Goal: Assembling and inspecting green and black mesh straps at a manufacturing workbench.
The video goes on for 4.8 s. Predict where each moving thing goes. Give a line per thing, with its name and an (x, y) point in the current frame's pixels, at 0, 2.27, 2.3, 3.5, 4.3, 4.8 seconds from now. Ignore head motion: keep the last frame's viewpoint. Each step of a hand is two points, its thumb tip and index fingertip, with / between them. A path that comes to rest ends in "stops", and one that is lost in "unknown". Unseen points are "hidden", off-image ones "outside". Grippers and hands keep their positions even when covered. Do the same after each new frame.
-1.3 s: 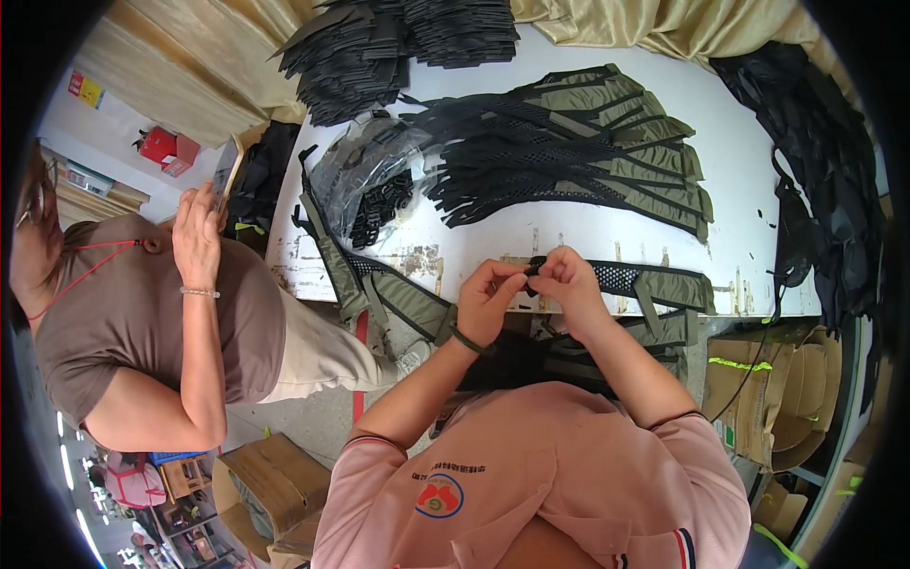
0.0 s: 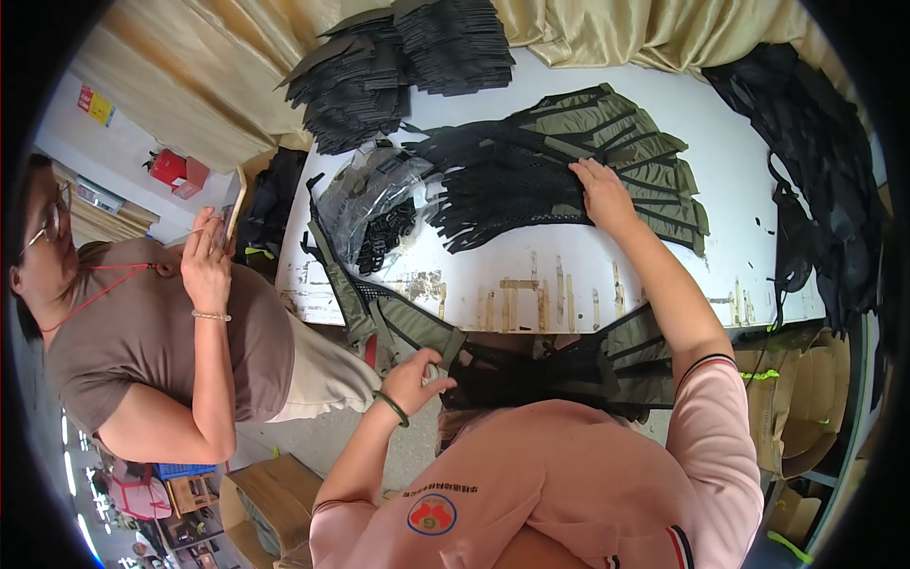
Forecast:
green and black mesh strap: (580, 212) (615, 277) (616, 278) (623, 293) (626, 293) (615, 286)
left hand: (453, 379)/(441, 365) (388, 253)/(377, 238) (387, 253)/(377, 238) (499, 292)/(500, 278) (500, 296)/(499, 282) (502, 282)/(502, 286)
right hand: (590, 187)/(577, 169) (502, 302)/(499, 297) (502, 300)/(500, 295) (513, 283)/(508, 286) (518, 294)/(514, 287) (521, 305)/(519, 296)

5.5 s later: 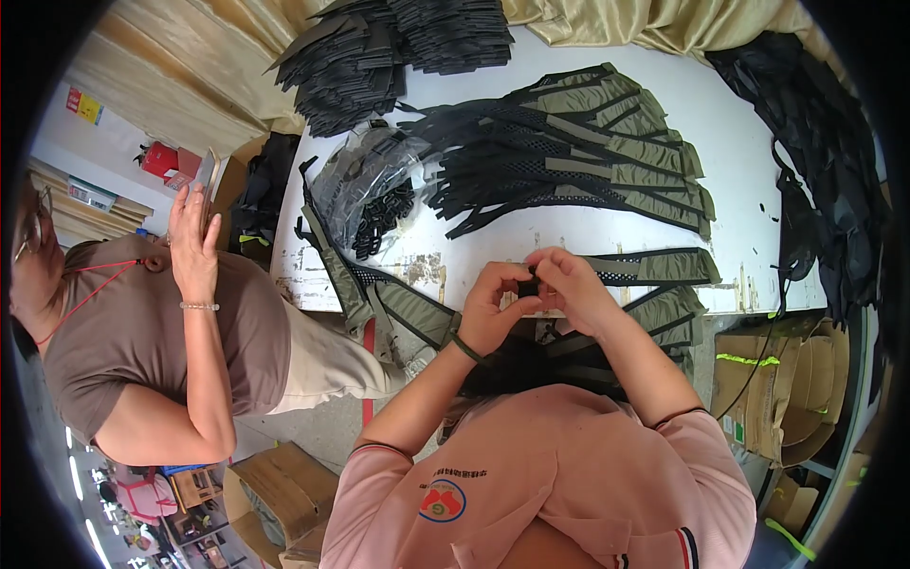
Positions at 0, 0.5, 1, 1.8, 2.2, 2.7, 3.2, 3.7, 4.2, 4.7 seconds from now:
green and black mesh strap: (626, 269) (610, 306) hidden hidden hidden hidden hidden hidden hidden hidden
green and black mesh strap: hidden hidden (583, 196) (630, 264) (627, 264) (635, 268) (639, 273) stops
black plastic buckle: (528, 286) (494, 335) hidden hidden hidden hidden hidden hidden hidden hidden
black plastic buckle: hidden hidden hidden hidden hidden (478, 262) (509, 274) (512, 280) (517, 281) (523, 284)
left hand: (533, 301)/(530, 284) (494, 348)/(496, 333) (499, 288)/(513, 280) (501, 268)/(504, 264) (399, 217)/(385, 212) (471, 257)/(477, 247) (498, 273)/(507, 259) (504, 275)/(515, 266) (509, 280)/(520, 269) (515, 280)/(525, 267)
right hand: (537, 277)/(538, 270) (577, 235)/(574, 225) (608, 211)/(593, 194) (525, 270)/(517, 251) (511, 283)/(509, 276) (522, 266)/(518, 268) (526, 276)/(520, 278) (529, 289)/(526, 279) (529, 282)/(528, 277) (533, 289)/(528, 291)

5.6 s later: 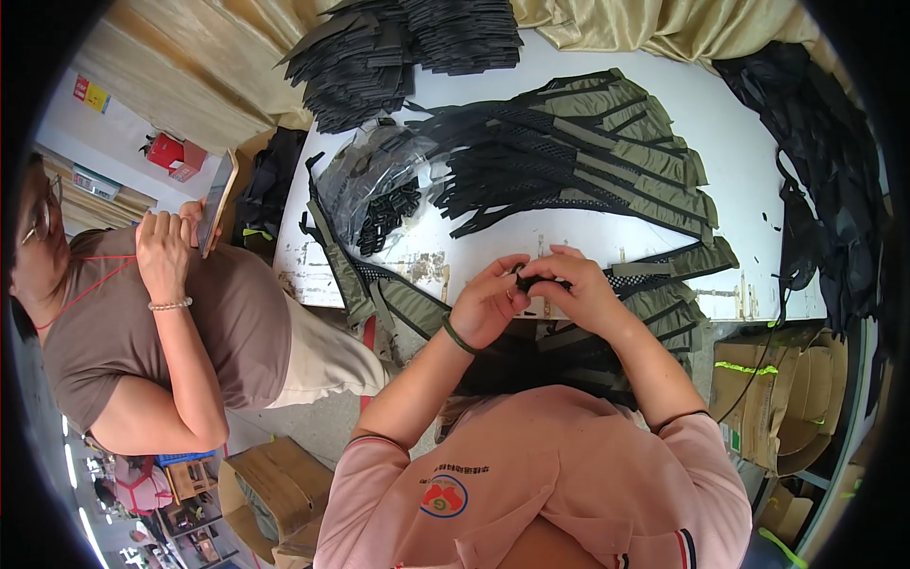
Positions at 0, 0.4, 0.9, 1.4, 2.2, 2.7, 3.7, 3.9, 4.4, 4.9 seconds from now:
green and black mesh strap: (640, 273) (626, 267) (622, 254) (625, 258) hidden hidden hidden hidden hidden hidden
green and black mesh strap: hidden hidden hidden hidden (603, 201) (594, 232) (629, 283) (623, 283) (643, 286) (643, 289)
black plastic buckle: (522, 282) (530, 280) (544, 277) hidden hidden hidden hidden hidden hidden hidden
black plastic buckle: hidden hidden hidden hidden hidden hidden hidden hidden (488, 264) (520, 287)
left hand: (519, 279)/(529, 265) (529, 268)/(525, 272) (536, 283)/(534, 274) (539, 303)/(542, 286) (455, 361)/(427, 364) (519, 242)/(532, 239) (428, 226)/(424, 226) (407, 210)/(395, 207) (485, 269)/(494, 252) (513, 290)/(523, 272)
right hand: (540, 291)/(536, 278) (543, 294)/(547, 282) (542, 293)/(559, 278) (551, 274)/(547, 277) (619, 217)/(622, 208) (624, 248)/(613, 237) (513, 283)/(507, 277) (505, 288)/(504, 282) (527, 274)/(523, 276) (536, 289)/(527, 290)

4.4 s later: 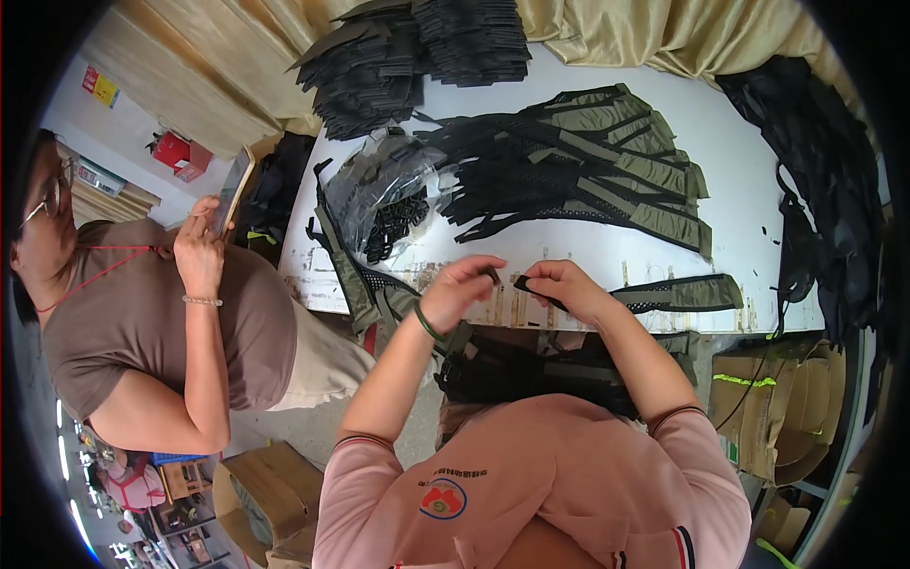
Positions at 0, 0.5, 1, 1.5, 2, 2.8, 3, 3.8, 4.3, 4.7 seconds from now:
green and black mesh strap: hidden hidden hidden hidden hidden hidden hidden (573, 259) (593, 273) (587, 274)
black plastic buckle: (492, 275) (522, 298) (524, 297) (523, 296) (534, 294) (546, 296) (547, 315) hidden hidden hidden
left hand: (489, 280)/(497, 263) (516, 301)/(526, 284) (517, 298)/(528, 283) (520, 294)/(528, 278) (531, 283)/(528, 283) (547, 313)/(543, 294) (544, 333)/(543, 310) (519, 255)/(537, 257) (497, 269)/(488, 272) (471, 275)/(470, 281)
right hand: (530, 285)/(526, 287) (538, 300)/(530, 301) (533, 304)/(534, 294) (538, 300)/(533, 292) (545, 303)/(545, 295) (554, 282)/(550, 283) (554, 292)/(549, 297) (631, 271)/(616, 255) (659, 293)/(644, 279) (649, 293)/(634, 278)

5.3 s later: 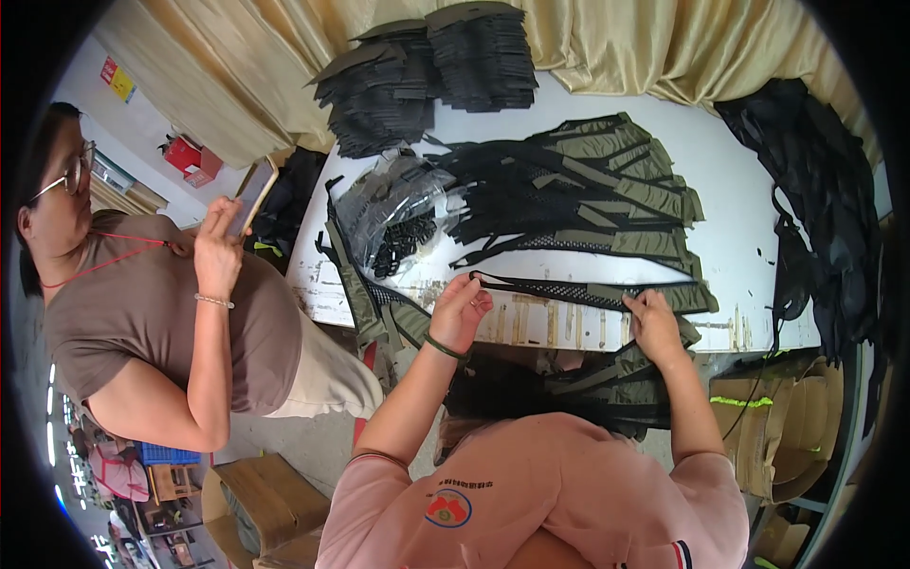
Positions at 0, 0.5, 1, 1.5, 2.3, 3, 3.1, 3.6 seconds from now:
green and black mesh strap: (590, 294) (577, 299) (601, 326) (622, 317) (611, 313) stops
left hand: (475, 285)/(477, 278) (477, 241)/(482, 236) (511, 289)/(512, 280) (512, 271)/(507, 267) (492, 255)/(493, 239) (491, 265)/(496, 261) (485, 263)/(493, 264) (514, 259)/(529, 271)
right hand: (640, 317)/(629, 302) (589, 297)/(583, 284) (530, 273)/(520, 278) (527, 265)/(533, 258) (515, 257)/(519, 246) (515, 270)/(516, 262) (529, 272)/(530, 265) (572, 385)/(575, 364)

